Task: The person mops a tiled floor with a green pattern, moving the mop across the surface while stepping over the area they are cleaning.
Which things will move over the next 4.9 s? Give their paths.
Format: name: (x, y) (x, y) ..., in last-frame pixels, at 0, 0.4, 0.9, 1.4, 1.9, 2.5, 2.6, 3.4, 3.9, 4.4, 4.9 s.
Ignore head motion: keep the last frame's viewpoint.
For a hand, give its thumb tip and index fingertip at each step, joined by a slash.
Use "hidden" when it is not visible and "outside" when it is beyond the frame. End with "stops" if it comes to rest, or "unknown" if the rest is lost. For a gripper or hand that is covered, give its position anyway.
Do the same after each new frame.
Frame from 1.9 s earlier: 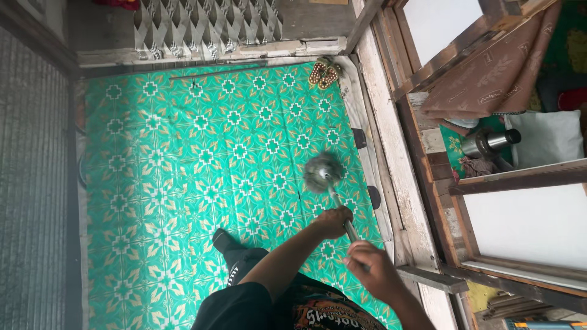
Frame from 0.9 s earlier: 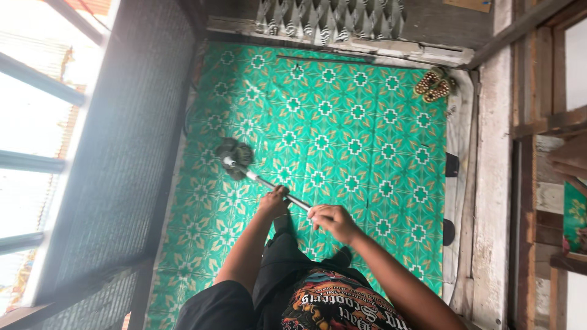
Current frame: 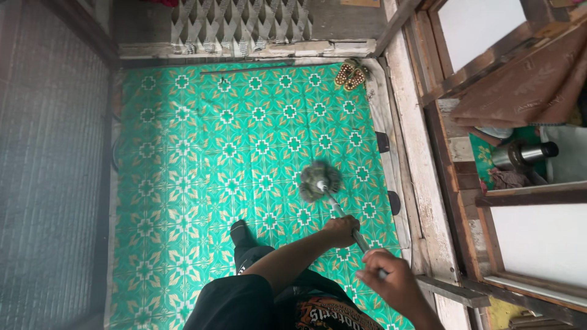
spin mop with grey head and metal handle: (334, 204) (329, 219) (227, 222) (143, 239) (191, 233) (209, 235) (184, 234) (226, 233) (310, 259) (193, 238) (117, 252)
left hand: (357, 240)/(356, 232) (354, 250)/(350, 239) (260, 237)/(260, 225) (186, 248)/(185, 238) (255, 257)/(254, 244) (240, 258)/(243, 246) (226, 254)/(228, 241) (264, 266)/(268, 256) (308, 301)/(317, 294) (241, 250)/(240, 236) (182, 254)/(178, 245)
right hand: (359, 274)/(375, 278) (367, 277)/(386, 280) (239, 266)/(253, 261) (139, 292)/(152, 282) (226, 304)/(225, 313) (193, 305)/(206, 303) (199, 293)/(207, 292) (250, 317)/(255, 315) outside (217, 282)/(222, 279) (157, 283)/(162, 281)

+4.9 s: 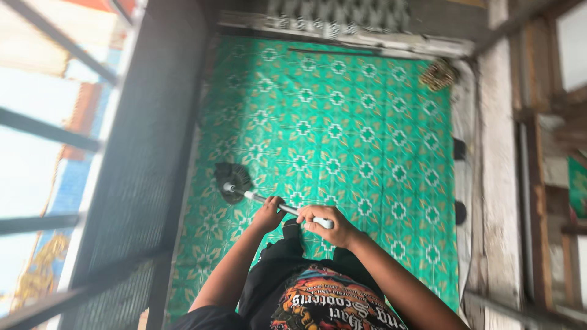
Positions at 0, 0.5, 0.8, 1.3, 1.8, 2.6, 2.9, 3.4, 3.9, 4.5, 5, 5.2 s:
spin mop with grey head and metal handle: (249, 195) (328, 230) (396, 312) outside outside outside outside outside outside outside outside outside
left hand: (286, 213)/(283, 204) (341, 267)/(348, 259) outside outside outside outside outside outside outside outside outside outside
right hand: (307, 226)/(311, 226) (384, 314)/(383, 313) outside outside outside outside outside outside outside outside outside outside

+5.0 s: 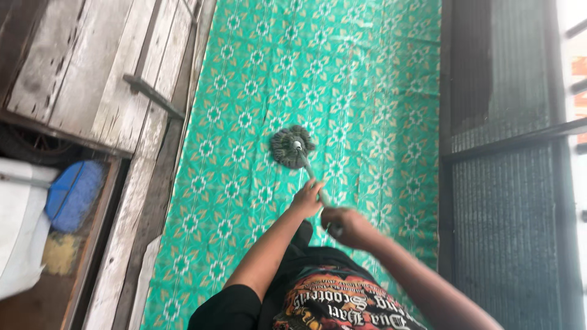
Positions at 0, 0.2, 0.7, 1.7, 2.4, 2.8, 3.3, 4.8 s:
spin mop with grey head and metal handle: (306, 165) (314, 134) (312, 50) outside outside outside outside outside
left hand: (325, 199)/(324, 184) (313, 195)/(311, 179) (299, 126)/(299, 122) (317, 49)/(316, 41) outside outside outside outside
right hand: (331, 230)/(326, 228) (330, 208)/(325, 205) (325, 111)/(320, 106) outside outside outside outside outside

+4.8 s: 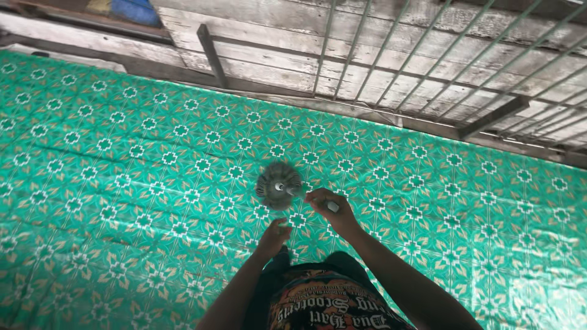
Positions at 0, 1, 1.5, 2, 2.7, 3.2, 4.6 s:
spin mop with grey head and metal handle: (293, 192) (327, 210) (239, 178) (189, 157) (102, 109) (37, 101) outside
left hand: (292, 230)/(288, 218) (412, 246)/(405, 238) (310, 198)/(299, 182) (235, 188)/(225, 182) (153, 127)/(153, 128) (75, 120)/(78, 122) outside
right hand: (312, 204)/(313, 204) (440, 254)/(431, 237) (319, 196)/(308, 185) (264, 154)/(258, 148) (172, 107)/(168, 104) (111, 94)/(109, 92) outside

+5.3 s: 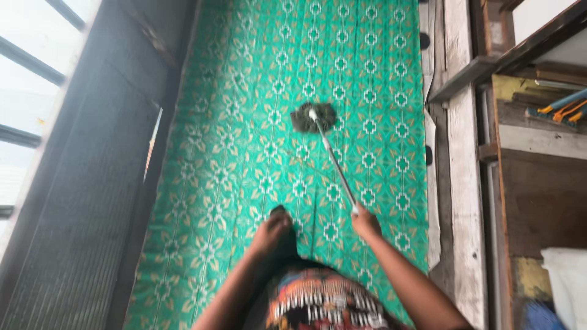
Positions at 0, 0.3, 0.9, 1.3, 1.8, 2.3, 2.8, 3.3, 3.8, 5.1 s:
spin mop with grey head and metal handle: (326, 142) (319, 97) (329, 10) outside outside outside outside outside outside outside
left hand: (286, 222)/(286, 215) (287, 146)/(290, 144) (285, 48)/(287, 51) (284, 0)/(286, 6) outside outside outside outside outside (280, 15)/(289, 18)
right hand: (351, 205)/(355, 194) (342, 161)/(347, 152) (351, 62)/(354, 63) (352, 12)/(353, 17) outside outside outside outside outside (289, 26)/(299, 25)

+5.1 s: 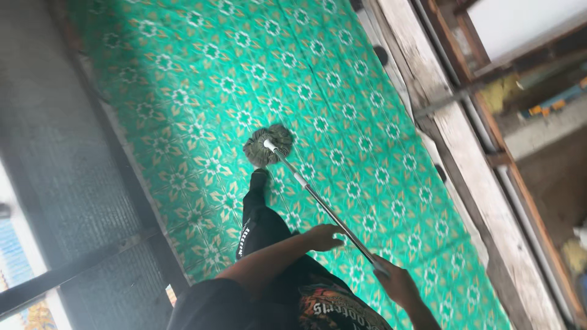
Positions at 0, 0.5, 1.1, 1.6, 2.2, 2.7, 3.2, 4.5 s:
spin mop with grey head and metal handle: (300, 180) (248, 89) (206, 2) outside (201, 4) (228, 79) (288, 172) (170, 27)
left hand: (343, 244)/(346, 233) (260, 161)/(260, 155) (193, 74)/(197, 73) (174, 14)/(175, 17) (181, 72)/(183, 71) (229, 143)/(229, 140) (322, 218)/(322, 213) (177, 100)/(178, 99)
right hand: (374, 269)/(375, 253) (312, 153)/(313, 140) (263, 58)/(263, 47) outside (256, 62)/(256, 50) (290, 141)/(288, 126) (367, 255)/(365, 241) (224, 76)/(229, 69)

